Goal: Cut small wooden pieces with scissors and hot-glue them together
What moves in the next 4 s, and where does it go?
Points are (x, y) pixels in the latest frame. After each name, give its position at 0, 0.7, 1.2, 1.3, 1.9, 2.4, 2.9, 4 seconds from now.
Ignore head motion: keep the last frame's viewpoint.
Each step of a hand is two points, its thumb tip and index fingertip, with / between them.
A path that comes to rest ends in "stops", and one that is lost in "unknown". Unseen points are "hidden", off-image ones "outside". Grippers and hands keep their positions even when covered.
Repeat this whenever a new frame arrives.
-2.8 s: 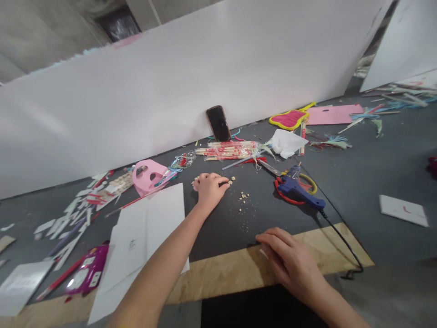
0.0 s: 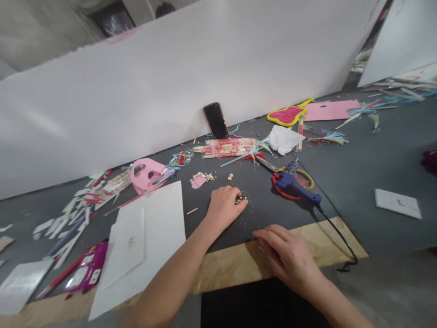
blue hot glue gun: (296, 187) (296, 187) (296, 187) (296, 187) (296, 187) (296, 187) (296, 185) (303, 217)
left hand: (244, 200)/(241, 198) (221, 208)/(224, 202) (208, 246)/(209, 230) (208, 246)/(211, 233) (206, 248)/(209, 263) (209, 246)/(215, 231) (232, 205)/(233, 201) (237, 206)/(240, 210)
right hand: (267, 242)/(253, 236) (265, 235)/(253, 232) (244, 205)/(243, 206) (246, 197)/(247, 200) (243, 177)/(242, 175) (315, 191)/(313, 178) (304, 193)/(302, 180) (296, 235)/(294, 225)

